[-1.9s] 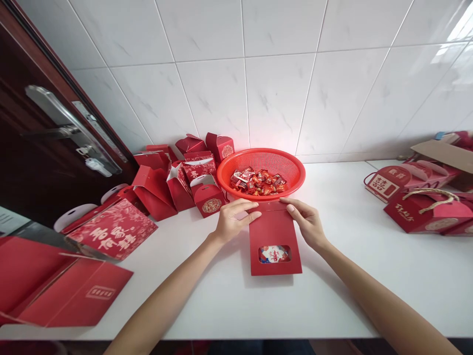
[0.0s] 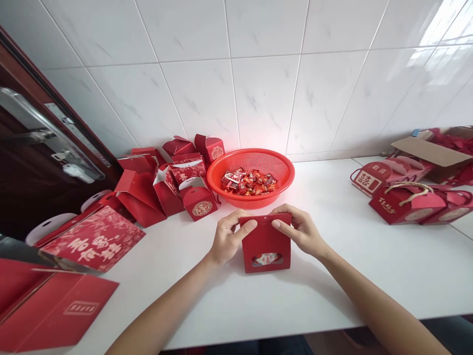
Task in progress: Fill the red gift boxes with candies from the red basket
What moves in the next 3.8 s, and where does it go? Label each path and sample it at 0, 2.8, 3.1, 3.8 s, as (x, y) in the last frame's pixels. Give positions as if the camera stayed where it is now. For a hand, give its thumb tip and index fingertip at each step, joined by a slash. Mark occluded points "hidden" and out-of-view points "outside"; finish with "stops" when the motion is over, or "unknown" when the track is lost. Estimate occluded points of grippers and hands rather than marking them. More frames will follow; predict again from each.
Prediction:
red gift box with window: (266, 244) (369, 181) stops
right hand: (272, 221)/(269, 222) (273, 225)/(263, 226) (273, 226)/(263, 229) (266, 230)/(264, 234)

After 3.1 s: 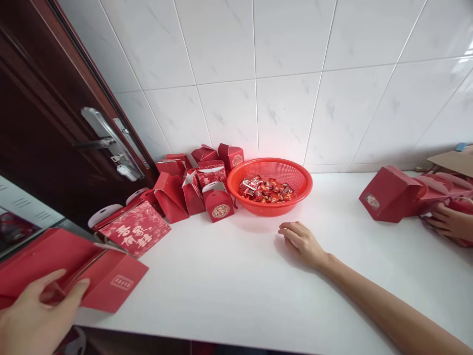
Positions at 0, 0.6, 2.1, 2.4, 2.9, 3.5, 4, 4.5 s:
small red gift box with white interior: hidden hidden (265, 238) (265, 240) (266, 246) (266, 242) (257, 250) (256, 246)
right hand: (287, 234)/(277, 236) (280, 238)/(278, 242) (283, 243)/(285, 229) (289, 236)/(291, 240) (288, 242)/(275, 238) (275, 259)/(277, 245) (276, 274)/(272, 257) (274, 268)/(271, 253)

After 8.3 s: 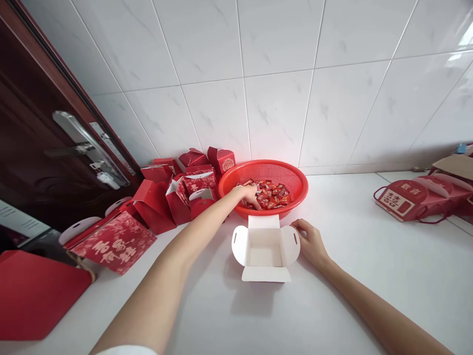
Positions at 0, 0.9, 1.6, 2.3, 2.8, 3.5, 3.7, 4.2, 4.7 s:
dark red and silver wrapped candy: hidden (260, 185) (265, 181) (277, 176) (280, 176) (283, 176) stops
right hand: (291, 228)/(290, 234) (292, 191)/(291, 193) (271, 184)/(270, 179) (275, 174)/(282, 173) (280, 173)/(283, 172) (282, 172)/(286, 175) (280, 173)/(284, 175) (283, 171)/(286, 173) (284, 171)/(287, 173)

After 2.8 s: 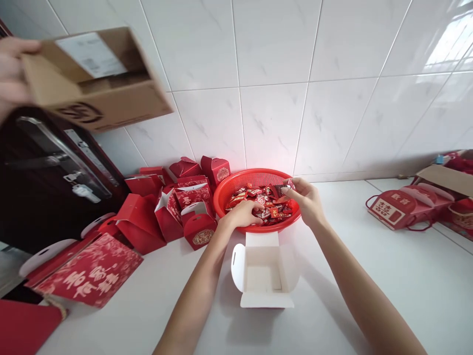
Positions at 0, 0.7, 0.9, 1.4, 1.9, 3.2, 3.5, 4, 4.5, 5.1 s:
dark red and silver wrapped candy: (281, 190) (283, 190) (283, 191) (285, 190) (286, 191) (289, 184) (289, 182) (277, 194) (275, 195) (273, 198)
left hand: (260, 225)/(265, 215) (272, 221)/(276, 212) (283, 215)/(284, 211) (279, 218)/(287, 225) (279, 217)/(289, 221) unknown
right hand: (282, 187)/(284, 185) (282, 186)/(286, 188) (281, 187)/(285, 188) (284, 185)/(286, 186) (285, 185)/(287, 186) (287, 183)/(289, 178) (285, 183)/(288, 180) (270, 193)/(274, 187) (265, 197)/(267, 196) (264, 202)/(266, 199)

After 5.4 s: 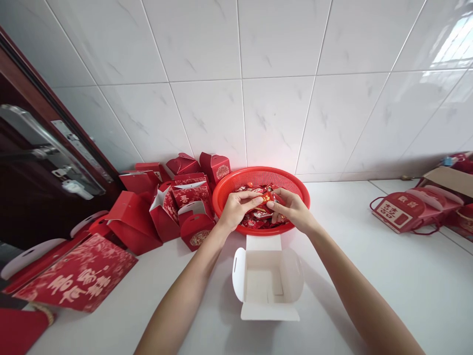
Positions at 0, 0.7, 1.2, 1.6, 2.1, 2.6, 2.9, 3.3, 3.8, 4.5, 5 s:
orange-red candy with yellow lettering: (268, 197) (276, 188) (275, 190) (274, 194) (273, 196) (270, 200) (271, 199) (287, 183) (286, 185) stops
white and red candy packet: hidden (267, 212) (268, 209) (260, 186) (263, 191) (263, 193) (263, 193) (277, 181) (278, 183) (275, 184) (274, 184)
left hand: (266, 199)/(264, 197) (260, 224)/(264, 215) (260, 212)/(265, 208) (253, 196)/(249, 183) (261, 197)/(260, 191) (265, 197)/(265, 197) (262, 195)/(263, 193) (265, 211)/(270, 212) (263, 208)/(273, 203) (254, 216)/(264, 215) (263, 222)/(260, 220)
right hand: (266, 202)/(270, 202) (281, 187)/(279, 182) (280, 188)/(284, 190) (277, 191)/(281, 193) (277, 194)/(280, 194) (275, 198)/(278, 198) (276, 195)/(280, 197) (291, 183)/(295, 187) (289, 184)/(292, 188) stops

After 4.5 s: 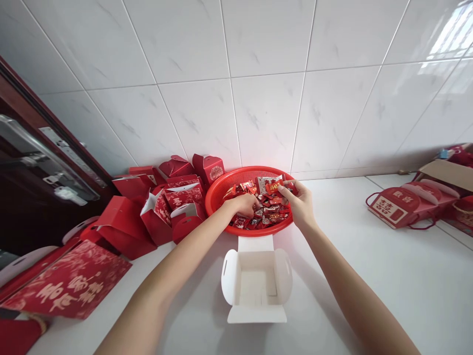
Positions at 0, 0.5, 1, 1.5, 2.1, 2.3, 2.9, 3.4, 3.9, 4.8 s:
orange-red candy with yellow lettering: (275, 185) (274, 186) (274, 187) (278, 183) (275, 185) (265, 193) (263, 192) hidden hidden hidden
white and red candy packet: (266, 184) (265, 185) (265, 185) (269, 182) (265, 184) (260, 189) (259, 189) (256, 189) stops
small red wrapped candy: hidden hidden hidden hidden (241, 191) (241, 193) (252, 196) (251, 196) (255, 194) (265, 195)
left hand: (248, 217)/(259, 215) (257, 223)/(255, 221) (267, 212)/(273, 207) (264, 198)/(267, 198) (246, 194)/(246, 190) (245, 194)/(246, 187) (251, 202)/(252, 194) (255, 205)/(251, 190) (252, 202)/(249, 191) (251, 205)/(245, 202)
right hand: (278, 185)/(283, 187) (277, 186)/(282, 188) (277, 186)/(282, 188) (281, 182)/(285, 187) (277, 184)/(285, 192) (268, 190)/(276, 193) (261, 192)/(268, 197) (257, 196)/(265, 199) (260, 194)/(267, 198) (267, 189)/(275, 193)

